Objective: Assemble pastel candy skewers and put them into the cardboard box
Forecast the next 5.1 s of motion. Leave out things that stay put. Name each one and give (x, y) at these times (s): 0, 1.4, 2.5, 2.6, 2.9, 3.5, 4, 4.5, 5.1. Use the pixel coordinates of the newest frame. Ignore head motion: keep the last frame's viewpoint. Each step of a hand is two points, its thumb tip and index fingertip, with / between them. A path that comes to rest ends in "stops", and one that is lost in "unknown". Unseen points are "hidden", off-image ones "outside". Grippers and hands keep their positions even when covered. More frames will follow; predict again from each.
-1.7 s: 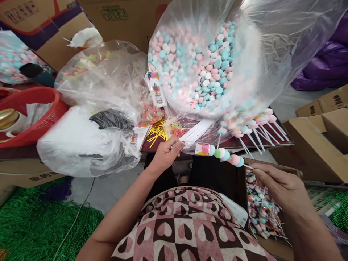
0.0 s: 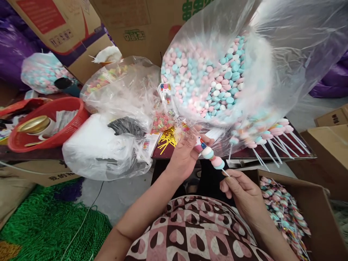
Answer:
pastel candy skewer with green candy: (208, 154) (198, 154) (192, 153) (191, 151) (197, 152) (192, 159) (187, 157) (193, 151) (189, 154)
clear printed candy wrapper: (191, 138) (179, 134) (171, 132) (170, 130) (185, 141) (183, 149) (180, 147) (180, 135) (184, 147)
left hand: (196, 136)/(200, 130) (202, 145)/(207, 151) (195, 143)/(197, 150) (196, 142)/(197, 151) (194, 154)/(198, 140) (188, 145)/(190, 142) (199, 154)/(199, 150) (195, 157)/(200, 144) (199, 148)/(199, 143)
right hand: (226, 178)/(223, 174) (212, 174)/(210, 173) (208, 172)/(202, 173) (207, 175)/(203, 172) (210, 172)/(207, 171) (213, 177)/(208, 179) (203, 174)/(202, 183) (206, 168)/(201, 170) (202, 167)/(199, 173)

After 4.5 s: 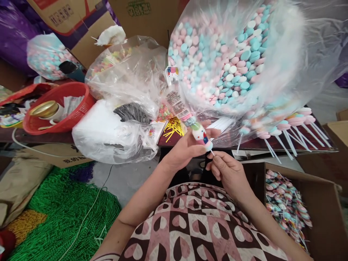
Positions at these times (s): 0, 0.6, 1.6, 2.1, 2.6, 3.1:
pastel candy skewer with green candy: (201, 137) (196, 140) (195, 133) (190, 131) (192, 135) (218, 139)
clear printed candy wrapper: (189, 118) (191, 133) (194, 132) (187, 127) (192, 134) (219, 138)
left hand: (205, 141)/(209, 129) (208, 133)/(208, 129) (211, 147)/(206, 155) (200, 132)/(202, 129) (209, 149)/(210, 154) (212, 153)/(206, 157)
right hand: (214, 155)/(207, 157) (210, 153)/(205, 160) (213, 153)/(209, 139) (206, 157)/(201, 144) (223, 150)/(217, 144) (208, 143)/(214, 135)

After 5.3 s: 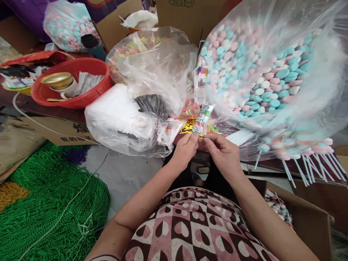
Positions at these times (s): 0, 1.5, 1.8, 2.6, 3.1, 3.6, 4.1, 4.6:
pastel candy skewer with green candy: (202, 122) (225, 128) (223, 134) (223, 142) hidden hidden hidden hidden
clear printed candy wrapper: (202, 120) (225, 126) (223, 133) (222, 142) hidden hidden hidden hidden
clear printed candy wrapper: hidden hidden hidden hidden hidden hidden (171, 127) (219, 152)
left hand: (200, 131)/(198, 141) (217, 130)/(230, 123) (217, 137)/(230, 155) (235, 156)/(233, 146) (224, 154)/(230, 153) (182, 125)/(179, 124) (168, 118)/(168, 123) (216, 154)/(217, 154)
right hand: (205, 139)/(202, 138) (225, 146)/(223, 150) (236, 137)/(231, 139) (242, 153)/(239, 153) unknown

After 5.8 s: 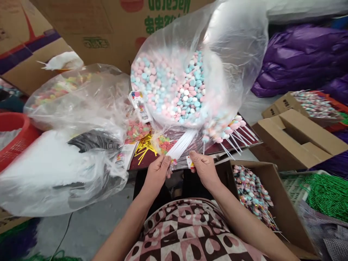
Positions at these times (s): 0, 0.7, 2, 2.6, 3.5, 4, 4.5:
blue and pink candy skewer: hidden (234, 124) (222, 153) (235, 143) (198, 139) (198, 141) (199, 144)
clear printed candy wrapper: (182, 162) (188, 153) (182, 156) (185, 159) (188, 164) (186, 169) (164, 157)
left hand: (170, 156)/(171, 165) (175, 151)/(177, 160) (166, 156)/(172, 163) (170, 161)/(177, 163) (175, 165)/(181, 166) (179, 166)/(184, 163) (149, 159)/(157, 164)
right hand: (190, 151)/(194, 168) (239, 132)/(235, 133) (242, 162)/(237, 159) (243, 156)/(238, 154) (207, 158)/(205, 157) unknown

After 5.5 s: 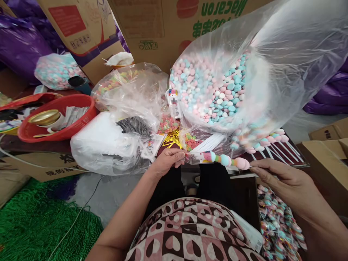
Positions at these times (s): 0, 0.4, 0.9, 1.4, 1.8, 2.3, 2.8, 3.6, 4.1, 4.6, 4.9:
blue and pink candy skewer: (225, 160) (220, 163) (212, 162) (199, 153) (195, 151) (194, 147) (192, 156) (192, 149) (189, 156) (189, 153) (193, 152)
clear printed candy wrapper: (195, 157) (194, 158) (198, 158) (189, 138) (185, 133) (181, 133) (178, 141) (185, 140) (176, 138) (178, 141) (185, 142)
left hand: (185, 152)/(188, 156) (188, 153)/(190, 157) (185, 146)/(195, 145) (193, 135)/(197, 128) (197, 141)/(201, 146) (190, 141)/(190, 133) (182, 134)/(189, 137) (190, 142)/(192, 138) (183, 139)/(188, 138) (187, 144)/(193, 144) (195, 148)/(202, 150)
right hand: (252, 169)/(249, 166) (243, 170)/(239, 168) (232, 171)/(228, 171) (214, 172)/(210, 171) (205, 167)/(201, 170) (208, 167)/(206, 167) (210, 171)/(207, 177) (203, 171)/(199, 174) (208, 171)/(203, 172) (204, 172)/(201, 173) (203, 173)/(199, 175)

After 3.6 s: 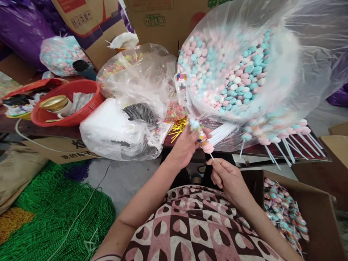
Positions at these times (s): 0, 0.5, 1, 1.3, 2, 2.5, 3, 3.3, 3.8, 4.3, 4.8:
blue and pink candy skewer: (202, 137) (198, 144) (198, 142) (201, 140) (195, 146) (191, 144) (192, 141) (192, 142) (193, 143) stops
clear printed candy wrapper: (195, 127) (185, 125) (187, 128) (194, 130) (185, 138) (184, 134) stops
left hand: (201, 128)/(202, 125) (193, 125)/(197, 125) (197, 131)/(203, 132) (205, 136)/(212, 139) (176, 118)/(179, 121) (182, 118)/(185, 122) (189, 126)/(192, 130) (178, 120)/(184, 123) (189, 128)/(193, 133) (174, 119)/(180, 118) (169, 116)/(174, 117)
right hand: (212, 160)/(206, 163) (217, 160)/(211, 161) (212, 161)/(208, 162) (211, 162)/(207, 164) (213, 164)/(208, 166) (206, 163)/(202, 166) (206, 155)/(202, 159) (206, 157)/(203, 158) (207, 156)/(205, 162) (209, 158)/(206, 162) (208, 161)/(209, 159)

